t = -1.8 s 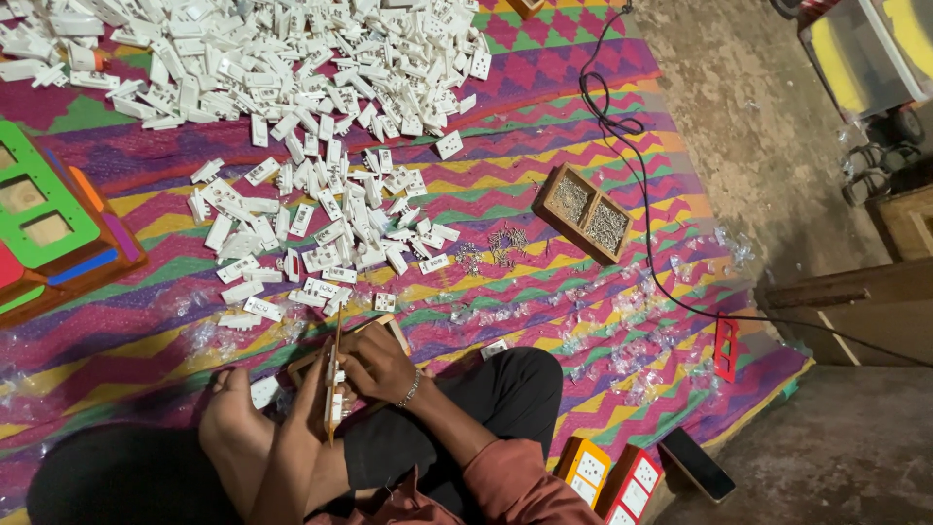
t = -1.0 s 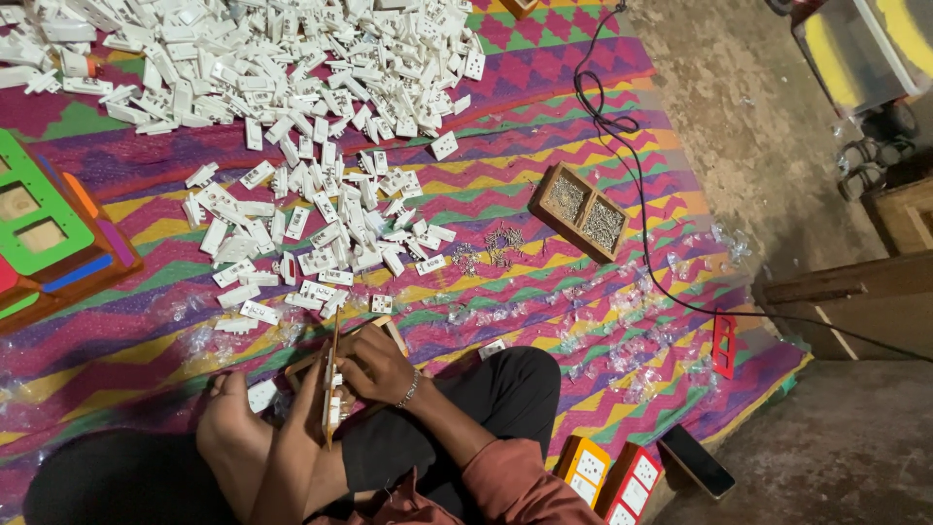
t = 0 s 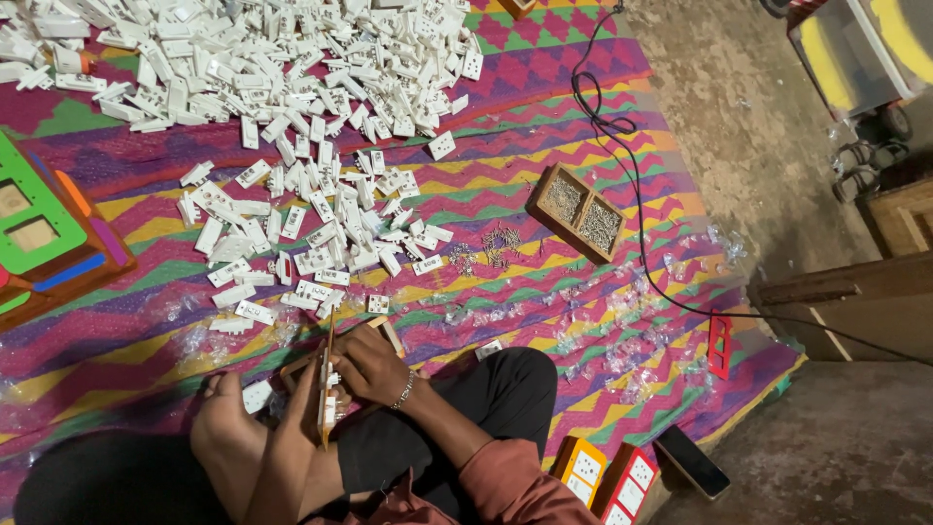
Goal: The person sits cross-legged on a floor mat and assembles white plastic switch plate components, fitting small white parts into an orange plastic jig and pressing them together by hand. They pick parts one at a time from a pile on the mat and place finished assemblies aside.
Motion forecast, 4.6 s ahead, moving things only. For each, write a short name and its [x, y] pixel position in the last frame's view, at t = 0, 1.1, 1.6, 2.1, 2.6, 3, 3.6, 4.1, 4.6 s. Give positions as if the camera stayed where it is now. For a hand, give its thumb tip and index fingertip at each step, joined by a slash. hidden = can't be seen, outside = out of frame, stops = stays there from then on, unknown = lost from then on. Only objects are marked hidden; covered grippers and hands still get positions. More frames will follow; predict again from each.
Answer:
orange switch plate with white sockets: [327, 379] [326, 377] [329, 370] [327, 354] [331, 353] [330, 355] [327, 353] [328, 355] [324, 361]
left hand: [329, 350]/[343, 357] [327, 353]/[340, 356] [315, 347]/[319, 341] [339, 357]/[319, 348] [343, 358]/[319, 346] [342, 358]/[319, 346] [340, 357]/[316, 348] [338, 356]/[313, 348] [338, 360]/[310, 354]
right hand: [334, 358]/[333, 350] [334, 361]/[334, 352] [353, 342]/[351, 341] [348, 341]/[356, 343] [353, 345]/[356, 354] [349, 351]/[352, 353] stops

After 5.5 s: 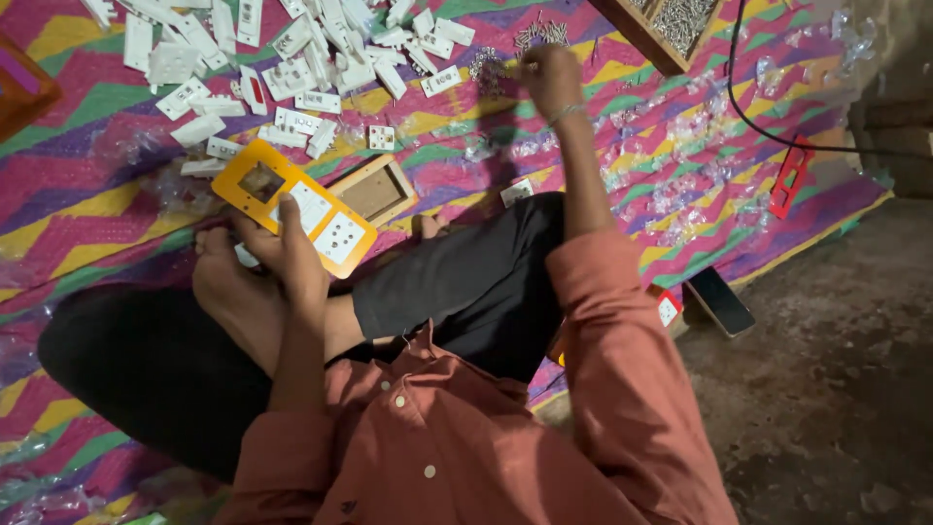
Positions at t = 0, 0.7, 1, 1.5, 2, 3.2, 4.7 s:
orange switch plate with white sockets: [294, 209] [296, 217] [307, 213] [344, 205] [361, 205] [350, 208] [327, 202]
left hand: [288, 202]/[248, 190] [291, 207]/[248, 198] [304, 204]/[269, 189] [334, 188]/[325, 172] [362, 194]/[339, 170] [339, 179]/[359, 183] [325, 184]/[309, 165]
right hand: [509, 61]/[511, 60] [544, 33]/[551, 37] [536, 37]/[538, 39] [447, 112]/[452, 113] [383, 172]/[380, 165] [393, 162]/[391, 156] [382, 165]/[367, 162]

